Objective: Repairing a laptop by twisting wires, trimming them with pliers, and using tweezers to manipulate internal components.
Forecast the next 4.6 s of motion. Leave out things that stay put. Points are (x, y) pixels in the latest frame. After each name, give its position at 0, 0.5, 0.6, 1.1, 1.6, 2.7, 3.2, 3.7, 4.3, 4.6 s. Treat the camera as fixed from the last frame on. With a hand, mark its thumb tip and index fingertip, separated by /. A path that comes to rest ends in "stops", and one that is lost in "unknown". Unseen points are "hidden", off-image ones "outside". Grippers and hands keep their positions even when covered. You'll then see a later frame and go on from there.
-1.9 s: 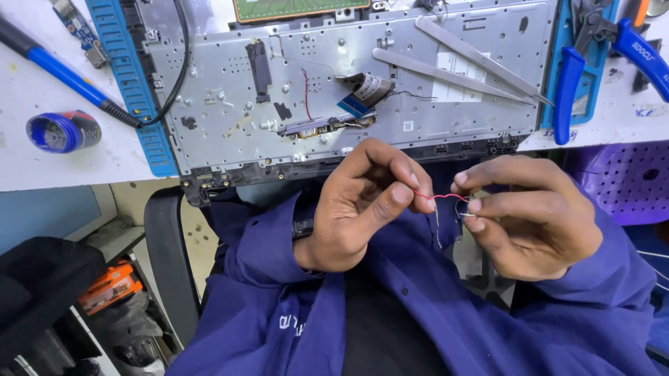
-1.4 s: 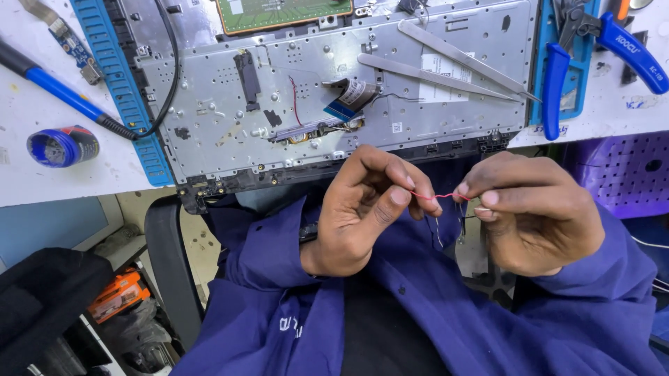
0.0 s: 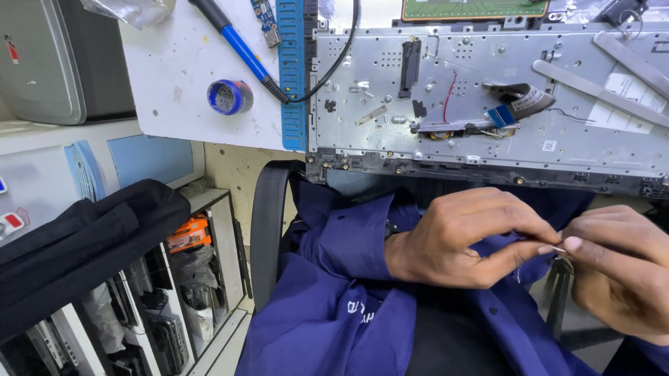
thin red wire: (548, 239) (551, 232) (554, 231) (553, 231) (557, 231) hidden hidden hidden hidden (528, 213)
twisted white wire: (559, 250) (579, 229) (575, 228) (566, 233) (578, 236) (562, 224) (560, 220) stops
left hand: (549, 248)/(555, 238) (545, 234)/(545, 228) (546, 232)/(543, 227) (547, 236)/(545, 225) (548, 233)/(547, 225) (543, 217)/(546, 217) (542, 217)/(546, 217) (542, 216)/(547, 216) (544, 216)/(544, 210) (546, 217)/(538, 191)
right hand: (570, 242)/(568, 238) (580, 235)/(592, 222) (580, 235)/(589, 220) (569, 239)/(579, 223) (580, 236)/(586, 228) (574, 231)/(582, 221) (571, 229)/(578, 218) (573, 228)/(573, 215) (565, 228)/(570, 216) (562, 230)/(571, 217)

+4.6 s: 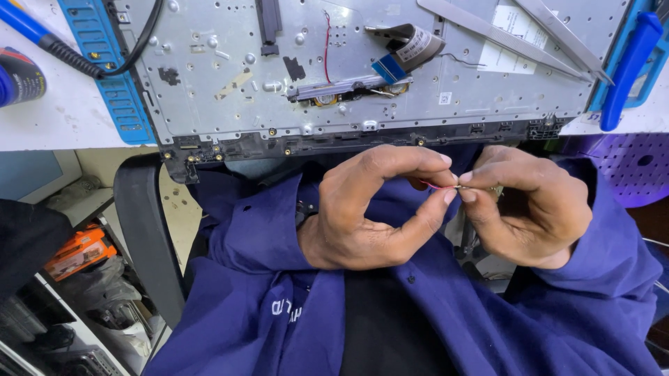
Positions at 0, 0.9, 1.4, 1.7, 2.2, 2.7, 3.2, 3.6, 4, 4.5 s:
thin red wire: (433, 187) (422, 193) (424, 197) (412, 204) (408, 204) (407, 208) (423, 211) hidden hidden hidden
twisted white wire: (462, 188) (452, 196) (442, 174) (457, 185) (459, 192) (458, 194) (478, 202) (466, 201) (478, 191) (475, 195)
left hand: (452, 187)/(440, 161) (440, 191)/(420, 167) (440, 197)/(410, 170) (431, 203)/(397, 175) (426, 202)/(392, 174) (421, 204)/(389, 180) (438, 210)/(413, 186) (426, 206)/(400, 187) (429, 201)/(406, 183) (432, 207)/(411, 187)
right hand: (467, 192)/(474, 177) (453, 197)/(464, 185) (446, 206)/(451, 193) (487, 204)/(484, 209) outside outside outside outside outside outside

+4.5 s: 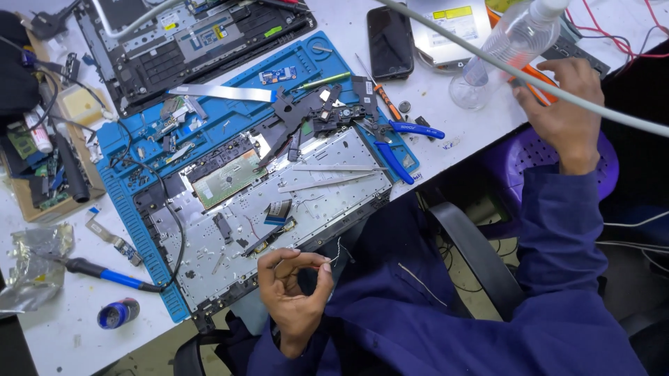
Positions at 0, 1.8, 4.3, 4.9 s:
thin red wire: hidden (313, 265) (299, 283) (305, 275)
twisted white wire: (339, 247) (331, 248) (318, 264) (324, 257)
silver optical drive: (451, 29) (451, 29) outside hidden
left hand: (326, 264)/(297, 257) (326, 264)/(294, 254) (314, 279)/(281, 270) (319, 274)/(286, 264)
right hand: (517, 90)/(537, 74) (592, 24)/(594, 7) outside (568, 45)/(583, 40)

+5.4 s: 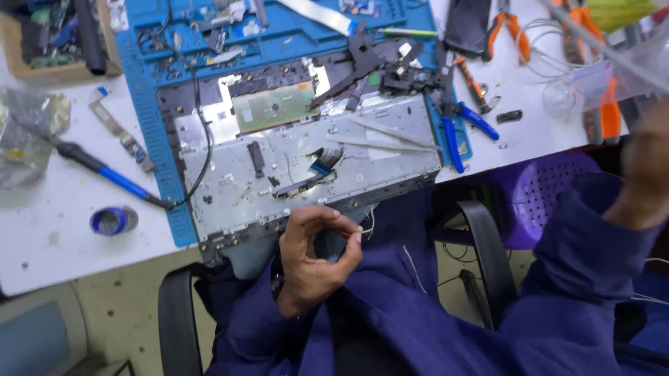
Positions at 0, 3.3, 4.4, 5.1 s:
thin red wire: (346, 234) (334, 233) (349, 218) (349, 217)
twisted white wire: (372, 219) (356, 213) (378, 207) (378, 206)
orange-handled needle-nose pliers: (506, 25) (470, 146) (378, 198) (380, 201)
left hand: (358, 235)/(334, 218) (347, 233)/(320, 217) (367, 223)/(341, 196) (365, 220)/(339, 193)
right hand: (630, 69)/(625, 71) (465, 173)/(468, 135) (410, 233)/(410, 208) (412, 231)/(414, 207)

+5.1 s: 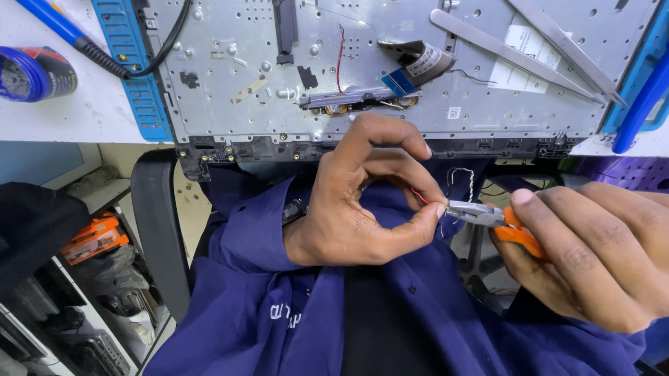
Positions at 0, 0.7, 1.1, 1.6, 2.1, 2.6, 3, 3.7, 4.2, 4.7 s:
thin red wire: (420, 196) (419, 196) (418, 196) (419, 196) (421, 196) (420, 196) (421, 194) (422, 194) (420, 190) (410, 185)
twisted white wire: (471, 183) (466, 179) (465, 181) (466, 179) (467, 178) (464, 178) (468, 175) (463, 175) stops
left hand: (444, 207)/(421, 153) (441, 204)/(419, 157) (439, 203)/(419, 158) (441, 205)/(420, 159) (440, 202)/(426, 164) (441, 200)/(420, 161) (444, 202)/(422, 161) (441, 196)/(428, 163) (437, 196)/(433, 157) (433, 191)/(426, 145)
right hand: (502, 231)/(524, 195) (501, 230)/(521, 195) (501, 233)/(521, 198) (503, 229)/(520, 198) (501, 219)/(520, 198) (499, 227)/(521, 195) (501, 223)/(520, 193) (501, 215)/(518, 192) (500, 214)/(519, 196) (498, 208)/(515, 194)

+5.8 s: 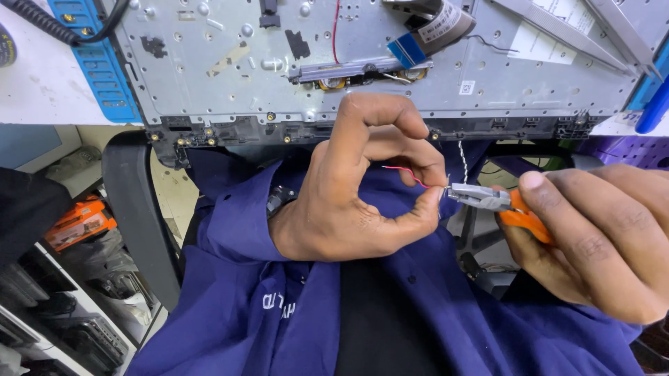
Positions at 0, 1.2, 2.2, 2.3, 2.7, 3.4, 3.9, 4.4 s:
thin red wire: (412, 174) (407, 167) (399, 166) (398, 166) (390, 170) (387, 170) (385, 172) (383, 177)
twisted white wire: (463, 161) (461, 160) (457, 158) (460, 159) (454, 166) (449, 169) stops
left hand: (431, 183)/(414, 135) (433, 186)/(418, 148) (424, 183)/(391, 138) (424, 185)/(387, 145) (415, 188)/(380, 144) (411, 190)/(375, 147) (408, 182)/(374, 147) (411, 186)/(365, 151)
right hand: (504, 212)/(530, 178) (497, 193)/(524, 185) (498, 205)/(529, 175) (492, 205)/(525, 178) (483, 212)/(523, 180) (484, 198)/(524, 186) (487, 206)/(525, 191) (489, 220)/(529, 184)

